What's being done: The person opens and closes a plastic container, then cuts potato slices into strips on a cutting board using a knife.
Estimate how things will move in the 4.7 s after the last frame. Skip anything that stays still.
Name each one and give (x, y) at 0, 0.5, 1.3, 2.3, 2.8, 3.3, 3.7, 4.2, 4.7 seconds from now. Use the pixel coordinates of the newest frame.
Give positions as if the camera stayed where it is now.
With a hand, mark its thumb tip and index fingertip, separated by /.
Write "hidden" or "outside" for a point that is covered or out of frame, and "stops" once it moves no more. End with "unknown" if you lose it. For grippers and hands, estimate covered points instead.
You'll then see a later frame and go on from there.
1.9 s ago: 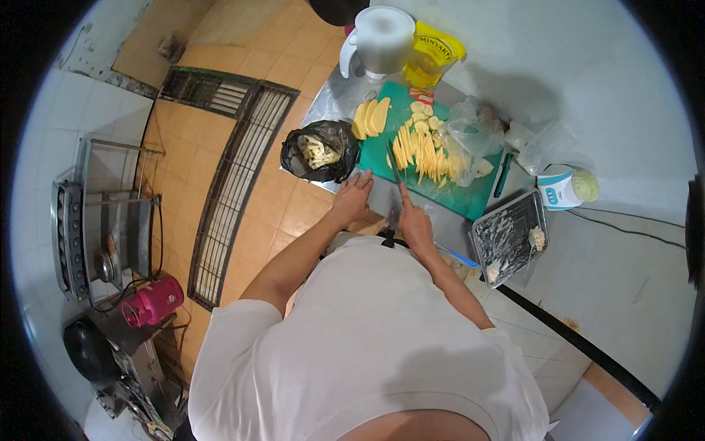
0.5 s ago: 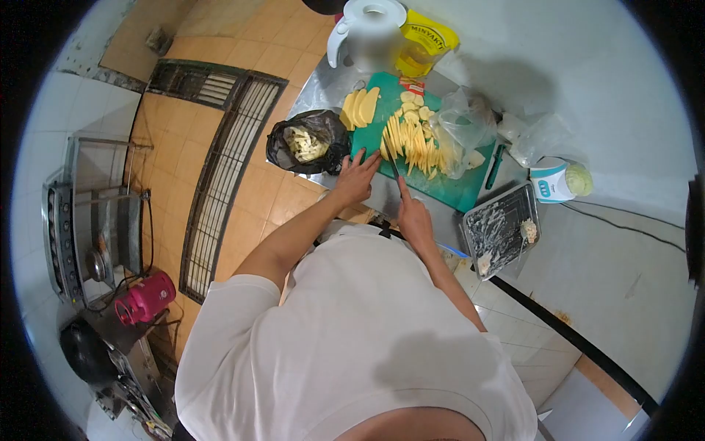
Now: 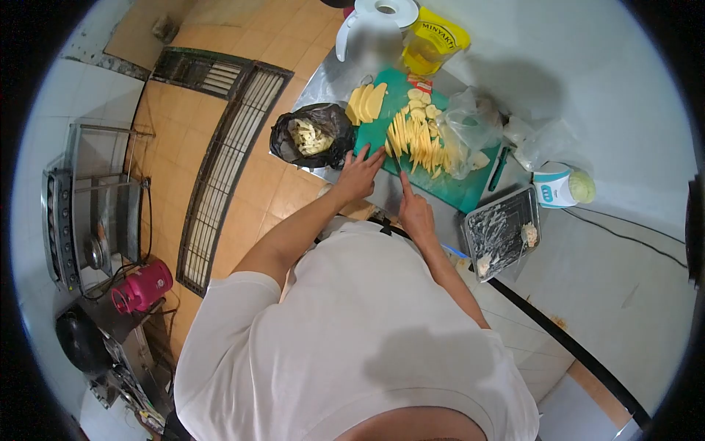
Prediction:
kitchen knife with black handle: (399, 168) (397, 167) (398, 165) (401, 168) (421, 181) (423, 196) (421, 193) (391, 125) (391, 136)
broad yellow potato slice: hidden hidden hidden hidden hidden (370, 91) (383, 99) (351, 171) (353, 162)
left hand: (368, 182)/(382, 156) (367, 180)/(382, 154) (371, 177)/(393, 153) (370, 179)/(385, 154) (383, 166)/(396, 139) (381, 109)/(366, 91) (384, 110)/(375, 110) (352, 184)/(351, 181) (352, 170)/(354, 174)
right hand: (404, 199)/(405, 172) (402, 201)/(404, 170) (401, 198)/(402, 167) (404, 199)/(409, 171) (417, 214)/(431, 188) (417, 226)/(431, 203) (417, 222)/(431, 199) (391, 154)/(397, 131) (388, 166)/(397, 142)

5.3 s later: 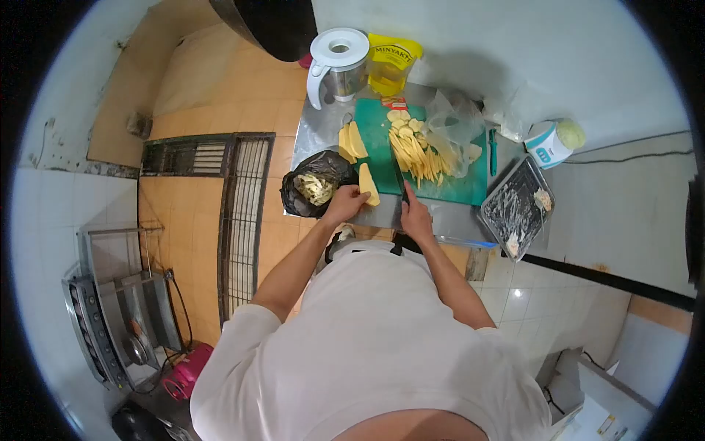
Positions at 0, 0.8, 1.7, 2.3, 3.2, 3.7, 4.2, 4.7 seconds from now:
kitchen knife with black handle: (400, 182) (394, 173) (391, 164) (391, 166) (395, 177) (397, 187) (392, 174) (388, 169)
broad yellow potato slice: (368, 185) (383, 166) (382, 166) (382, 166) (377, 151) (377, 151) (381, 163) (381, 164)
left hand: (369, 195)/(367, 199) (380, 182)/(376, 162) (381, 181)/(376, 162) (379, 181)/(376, 164) (390, 169)/(389, 162) (417, 164)/(416, 158) (378, 172)/(377, 161) (378, 176)/(376, 165)
right hand: (404, 205)/(409, 181) (401, 210)/(401, 182) (410, 185)/(396, 159) (408, 193)/(400, 166) (408, 206)/(397, 179) (405, 210)/(399, 186) (397, 213)/(399, 178) (392, 209)/(395, 174)

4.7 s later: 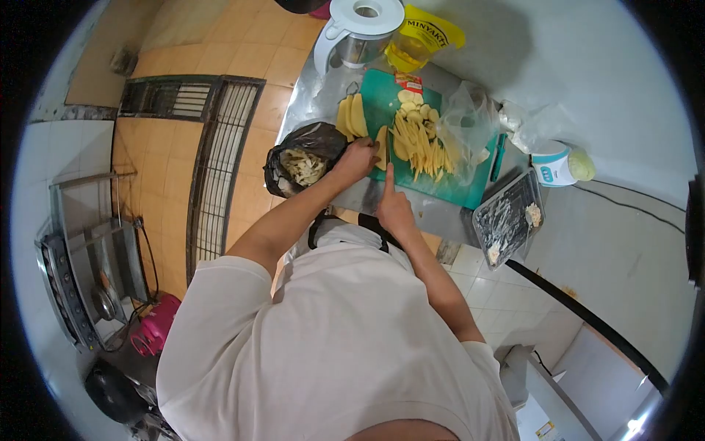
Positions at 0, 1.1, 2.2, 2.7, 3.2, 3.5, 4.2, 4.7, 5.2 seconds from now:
kitchen knife with black handle: (389, 158) (389, 137) (396, 159) (390, 161) (389, 161) (388, 161) stops
right hand: (385, 202)/(395, 164) (389, 184)/(395, 150) (397, 199)/(404, 165) (386, 202)/(395, 167) (384, 204)/(394, 169) (385, 204)/(393, 167) (389, 183)/(394, 146) (389, 191)/(394, 156) (387, 198)/(391, 161)

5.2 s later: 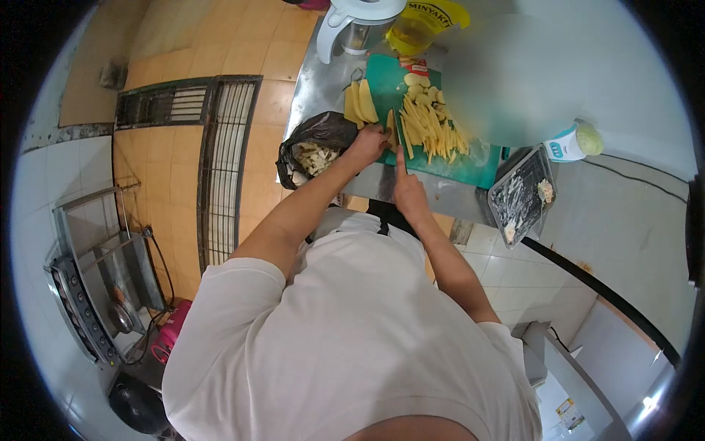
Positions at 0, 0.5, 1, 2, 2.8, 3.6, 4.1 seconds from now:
kitchen knife with black handle: (398, 141) (400, 138) (401, 142) (400, 138) (405, 159) (404, 155) (401, 153)
right hand: (403, 183)/(404, 146) (406, 175)/(405, 139) (407, 186)/(407, 151) (406, 179)/(407, 142) (406, 204)/(410, 166) (404, 199)/(410, 160) (403, 193)/(406, 156)

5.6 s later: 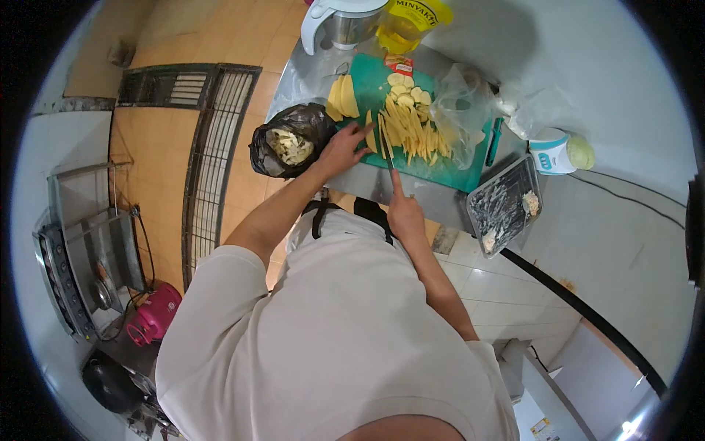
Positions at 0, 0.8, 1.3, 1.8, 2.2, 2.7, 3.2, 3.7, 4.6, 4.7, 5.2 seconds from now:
kitchen knife with black handle: (389, 158) (391, 159) (391, 163) (389, 162) (390, 165) (389, 174) (387, 157) (383, 156) (375, 146) stops
left hand: (368, 151)/(374, 125) (364, 161)/(387, 140) (361, 172)/(380, 151) (361, 172)/(380, 152) (361, 173)/(380, 157) (362, 173)/(378, 158) (356, 173)/(373, 155) (352, 162)/(365, 140) (348, 159)/(364, 134) (348, 159)/(365, 132) (354, 153)/(377, 127)
right hand: (394, 200)/(399, 170) (397, 195)/(399, 167) (395, 193)/(402, 163) (393, 199)/(401, 170) (392, 194)/(402, 166) (393, 209)/(401, 179) (390, 189)/(399, 160) (387, 200)/(394, 169) (370, 186)/(381, 153) (370, 186)/(380, 152) (378, 171)/(383, 144)

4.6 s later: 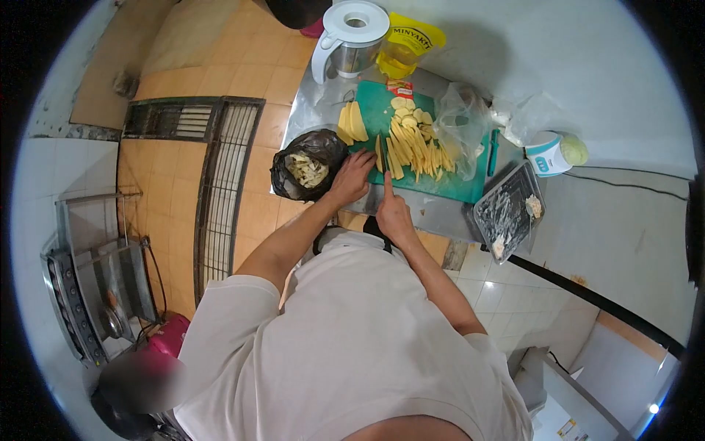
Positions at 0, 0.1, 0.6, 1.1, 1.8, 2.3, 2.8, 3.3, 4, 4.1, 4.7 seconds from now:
left hand: (361, 180)/(374, 156) (361, 180)/(375, 154) (366, 174)/(386, 148) (366, 173)/(386, 145) (367, 179)/(385, 155) (366, 181)/(389, 160) (366, 182)/(390, 163) (368, 182)/(388, 159) (365, 173)/(377, 156) stops
right hand: (384, 204)/(392, 172) (384, 204)/(391, 171) (391, 188)/(393, 163) (394, 190)/(394, 161) (387, 204)/(389, 170) (393, 201)/(392, 169) (392, 203)/(392, 171) (390, 200)/(392, 167) (386, 195)/(395, 177) (386, 197)/(392, 177) (395, 181)/(395, 159)

